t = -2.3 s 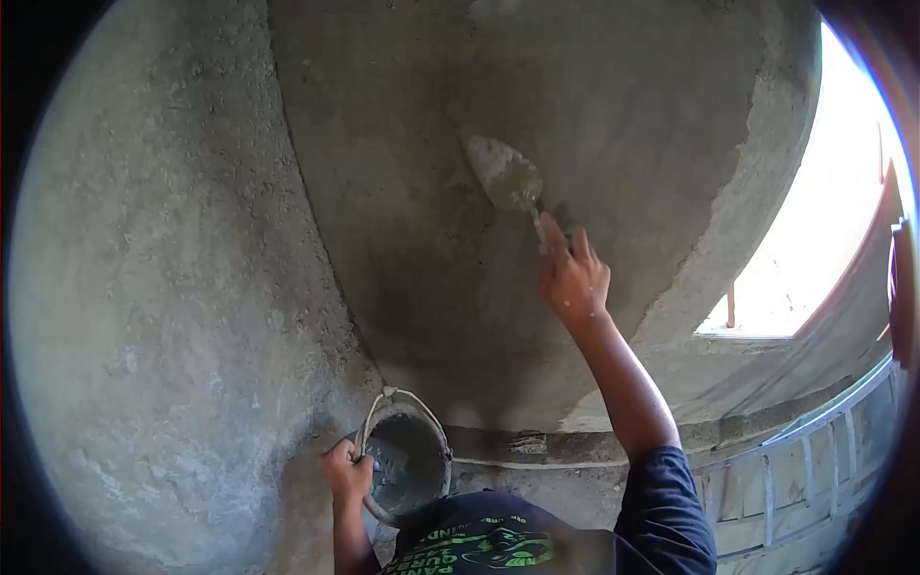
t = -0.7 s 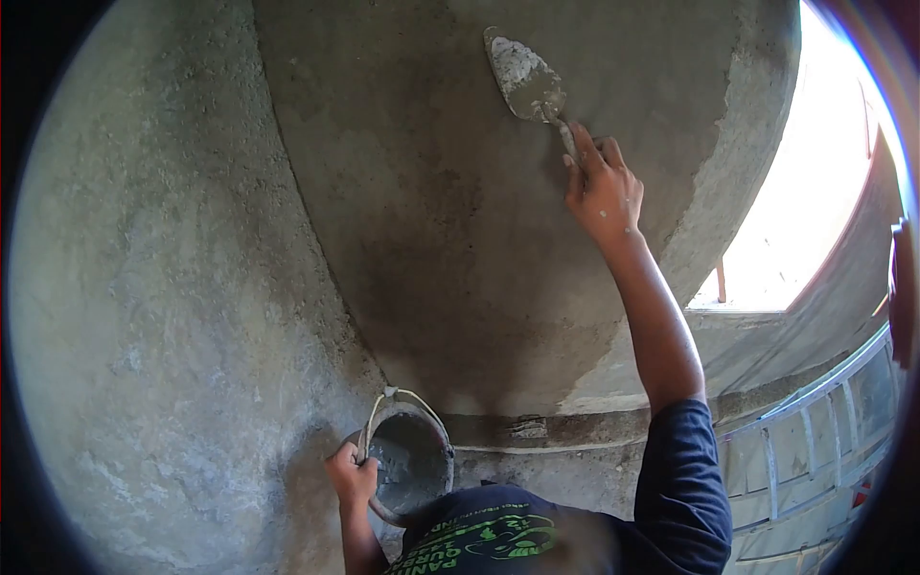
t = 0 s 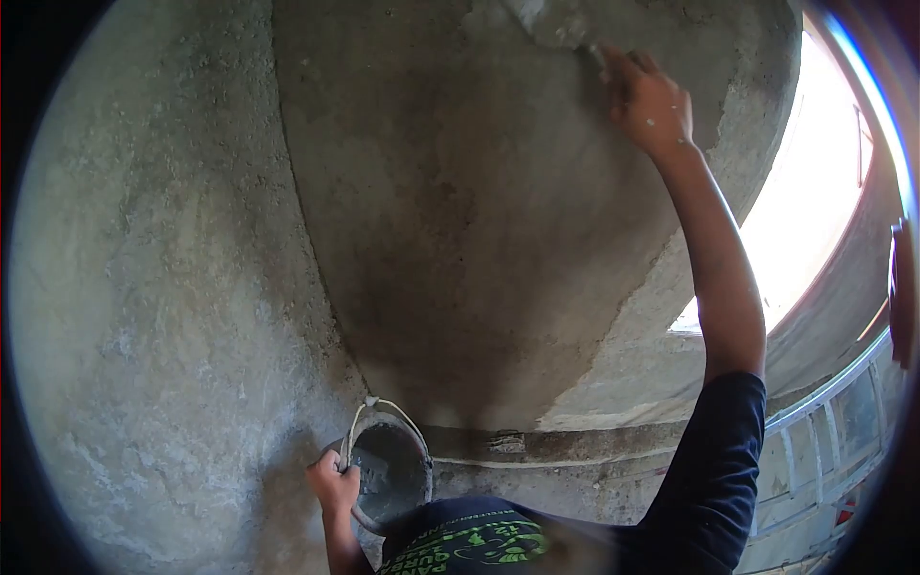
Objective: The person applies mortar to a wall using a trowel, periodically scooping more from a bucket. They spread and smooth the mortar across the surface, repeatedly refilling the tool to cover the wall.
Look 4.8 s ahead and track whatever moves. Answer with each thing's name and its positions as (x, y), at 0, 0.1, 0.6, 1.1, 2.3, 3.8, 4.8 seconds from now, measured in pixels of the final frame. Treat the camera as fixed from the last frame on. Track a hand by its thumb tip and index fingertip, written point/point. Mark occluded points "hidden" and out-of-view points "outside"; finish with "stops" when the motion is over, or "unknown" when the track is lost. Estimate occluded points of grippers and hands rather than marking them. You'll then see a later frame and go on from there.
pointed metal trowel: (558, 22) (529, 63) (546, 61) (497, 268) (534, 487) (546, 440) (548, 429)
mortar bucket with handle: (387, 471) (386, 471) (396, 471) (423, 469) (436, 484) (445, 503) (492, 473)
left hand: (348, 469)/(338, 474) (349, 470)/(339, 474) (359, 470)/(349, 476) (382, 471)/(373, 478) (396, 484)/(384, 491) (412, 519)/(407, 522) (469, 494)/(463, 503)
right hand: (617, 78)/(609, 44) (596, 125)/(583, 87) (610, 131)/(605, 90) (563, 288)/(534, 262) (542, 507)/(546, 512) (567, 458)/(572, 466) (575, 443)/(580, 443)

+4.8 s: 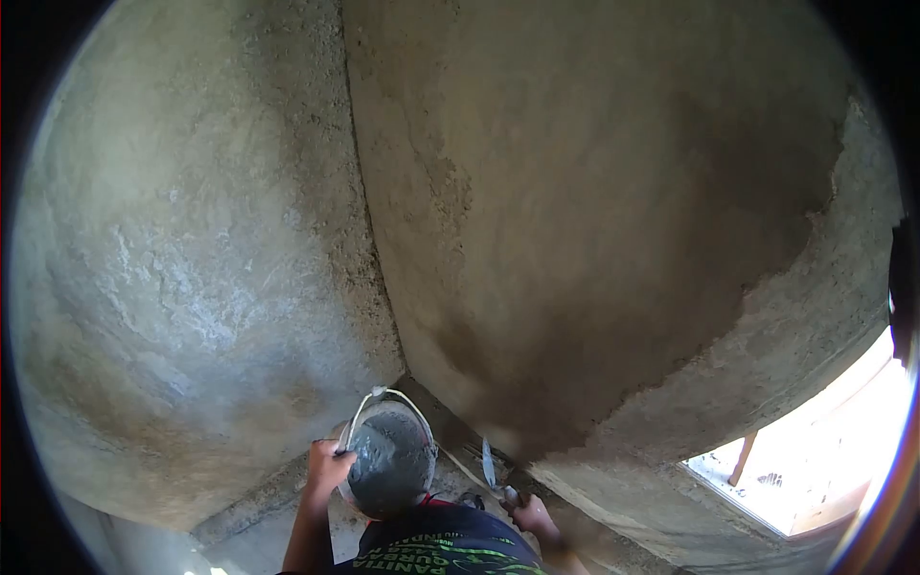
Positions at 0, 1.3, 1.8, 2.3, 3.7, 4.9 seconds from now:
pointed metal trowel: (490, 470) (425, 395) outside (470, 273) (336, 393) (403, 331)
mortar bucket with handle: (387, 459) (341, 434) (339, 434) (340, 432) (324, 383) (295, 417)
left hand: (351, 456)/(342, 458) (308, 430)/(300, 433) (310, 427)/(302, 429) (305, 423)/(299, 424) (280, 388)/(264, 389) (265, 408)/(264, 405)
right hand: (500, 502)/(510, 507) (448, 443)/(467, 421) (566, 23)/(614, 15) (505, 334)/(509, 300) (367, 416)/(374, 411) (409, 399)/(399, 375)

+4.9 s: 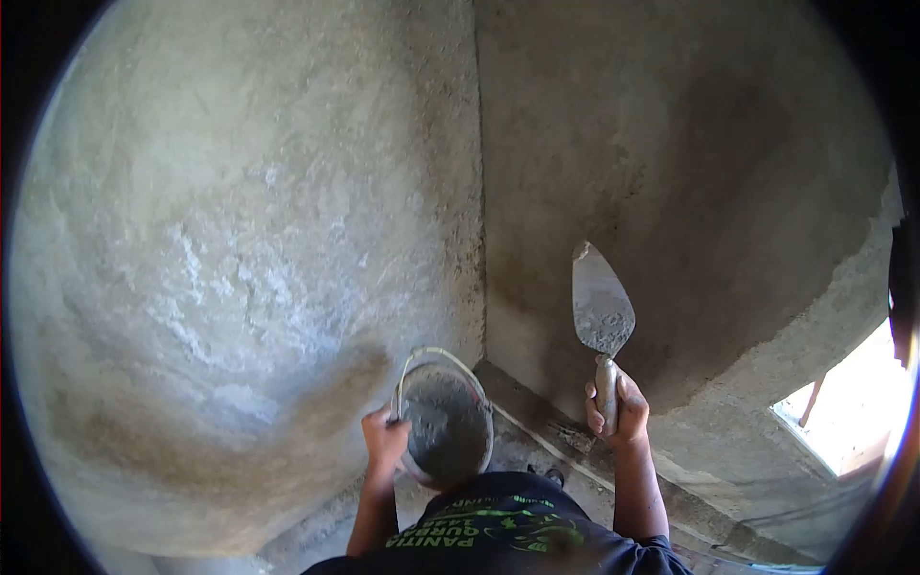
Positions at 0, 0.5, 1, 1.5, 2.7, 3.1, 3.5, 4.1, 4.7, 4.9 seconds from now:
pointed metal trowel: (604, 316) (628, 252) (668, 184) (669, 164) (666, 162) (637, 225) (620, 301) (675, 173) (559, 442) (554, 439)
mortar bucket with handle: (443, 424) (443, 428) (455, 414) (456, 413) (451, 428) (442, 430) (437, 430) (443, 435) (431, 446) (445, 445)
left hand: (404, 423)/(400, 419) (405, 423)/(395, 427) (413, 414)/(402, 419) (416, 416)/(408, 418) (414, 431)/(402, 435) (405, 436)/(396, 438) (400, 435)/(391, 435) (405, 435)/(395, 439) (394, 448)/(386, 452) (404, 443)/(397, 447)
right hand: (628, 379)/(596, 359) (641, 321)/(662, 296) (675, 265)/(686, 229) (686, 247)/(697, 211) (676, 244)/(685, 206) (649, 308)/(657, 266) (630, 367)/(635, 330) (677, 252)/(694, 215) (566, 478)/(571, 467) (562, 475)/(576, 460)

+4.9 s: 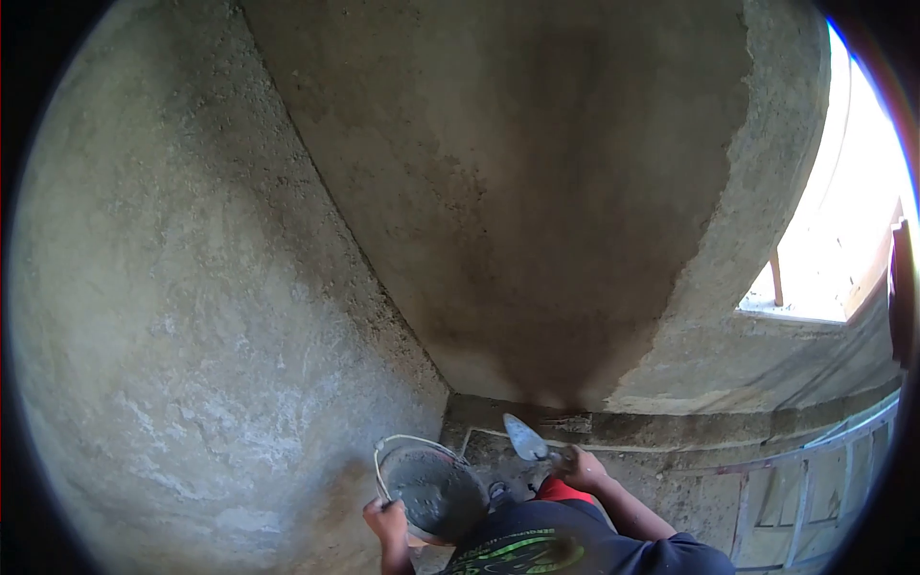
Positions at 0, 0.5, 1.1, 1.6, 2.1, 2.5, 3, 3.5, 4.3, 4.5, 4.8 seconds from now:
pointed metal trowel: (530, 443) (532, 418) (516, 177) (510, 223) (500, 147) (510, 275) (502, 441) (484, 427) (496, 435) (491, 428) (486, 431)
mortar bucket with handle: (433, 492) (483, 461) (492, 462) (452, 461) (428, 471) (423, 473) (429, 459) (446, 425) (480, 428) stops
left hand: (395, 505)/(391, 510) (450, 482)/(445, 489) (459, 480)/(456, 487) (417, 477)/(412, 482) (393, 479)/(388, 481) (386, 483)/(379, 487) (396, 467)/(389, 472) (408, 438)/(400, 445) (440, 445)/(427, 451) (438, 443)/(423, 450) (437, 438)/(422, 446)
right hand: (554, 471)/(563, 452) (579, 437)/(574, 422) (568, 252)/(552, 204) (552, 284)/(537, 246) (552, 216)/(539, 170) (556, 328)/(541, 293) (531, 477)/(532, 460) (542, 451)/(530, 428) (546, 423)/(537, 418) (546, 425)/(543, 422) (541, 431)/(538, 428)

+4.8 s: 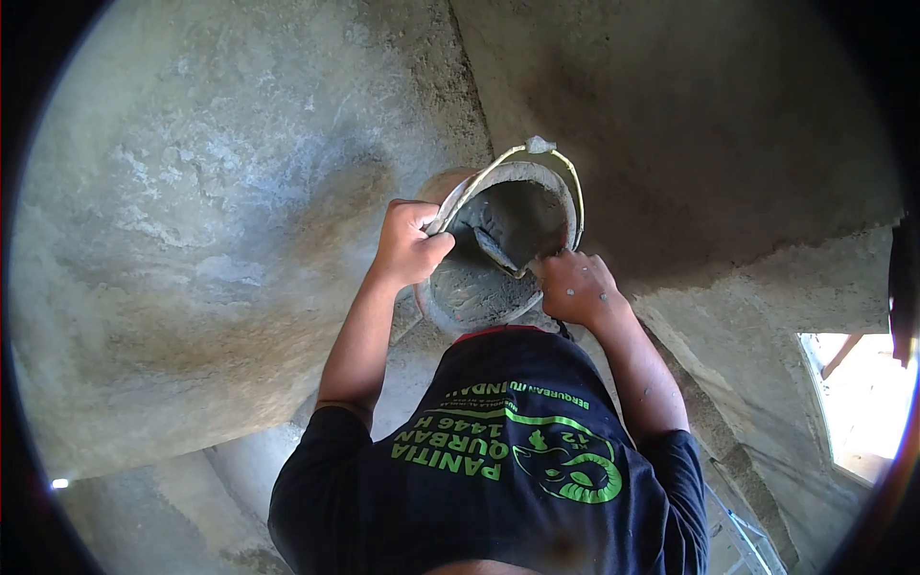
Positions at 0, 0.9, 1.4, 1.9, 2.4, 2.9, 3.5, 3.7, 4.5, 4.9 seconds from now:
pointed metal trowel: (502, 256) (484, 278) (574, 139) (637, 9) (599, 80) (588, 106) (561, 77) outside outside (616, 24)
mortar bucket with handle: (494, 246) (468, 223) (435, 230) (440, 231) (441, 204) (431, 195) (416, 197) (416, 195) (417, 206) (417, 204)
left hand: (440, 237)/(418, 239) (409, 213)/(394, 215) (396, 221)/(382, 224) (396, 222)/(386, 226) (400, 194)/(391, 197) (396, 179)/(385, 180) (384, 184)/(374, 186) (386, 184)/(378, 186) (386, 193)/(376, 193) (388, 193)/(377, 193)
right hand: (559, 292)/(558, 286) (542, 310)/(524, 304) (593, 218)/(569, 205) (648, 110)/(668, 75) (608, 164)/(627, 128) (577, 182)/(597, 149) (567, 151)/(578, 113) (575, 82)/(594, 44) (611, 62)/(617, 19) (596, 113)/(609, 73)

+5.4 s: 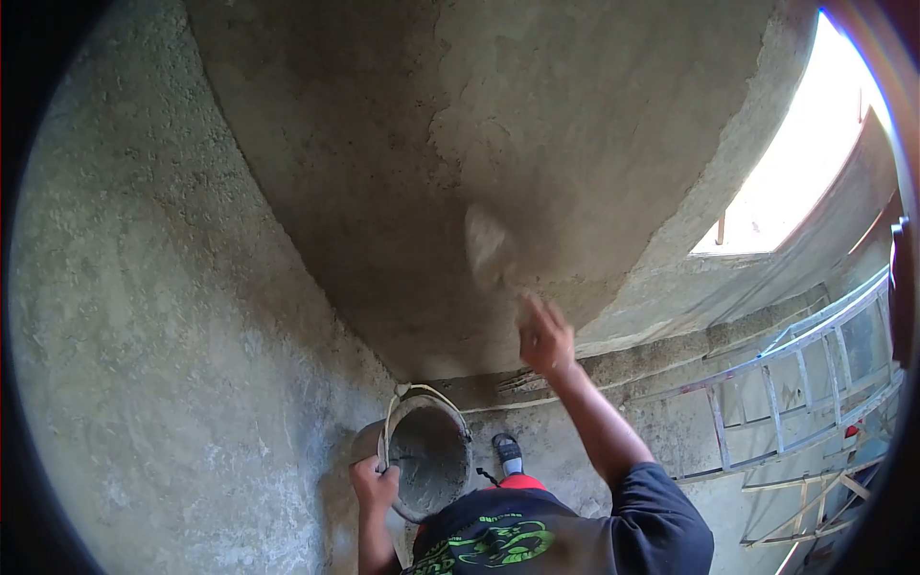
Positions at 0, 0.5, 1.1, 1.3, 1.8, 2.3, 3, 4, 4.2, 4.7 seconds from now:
pointed metal trowel: (493, 254) (498, 237) (492, 173) (498, 277) (521, 156) (543, 103) (484, 168) (494, 190) (504, 331) (562, 205)
mortar bucket with handle: (423, 459) (429, 460) (436, 456) (438, 459) (435, 459) (438, 454) (436, 460) (441, 449) (449, 450) (470, 445)
left hand: (390, 469)/(381, 477) (397, 475)/(388, 482) (402, 472)/(393, 481) (406, 475)/(398, 483) (404, 476)/(395, 484) (411, 470)/(402, 477) (404, 472)/(397, 479) (409, 464)/(399, 474) (416, 466)/(406, 476) (441, 461)/(434, 473)
right hand: (526, 322)/(526, 293) (544, 286)/(532, 258) (553, 236)/(537, 204) (556, 307)/(535, 283) (573, 220)/(559, 191) (592, 180)/(586, 148) (551, 234)/(533, 202) (555, 251)/(542, 218) (546, 362)/(528, 336) (601, 276)/(603, 243)

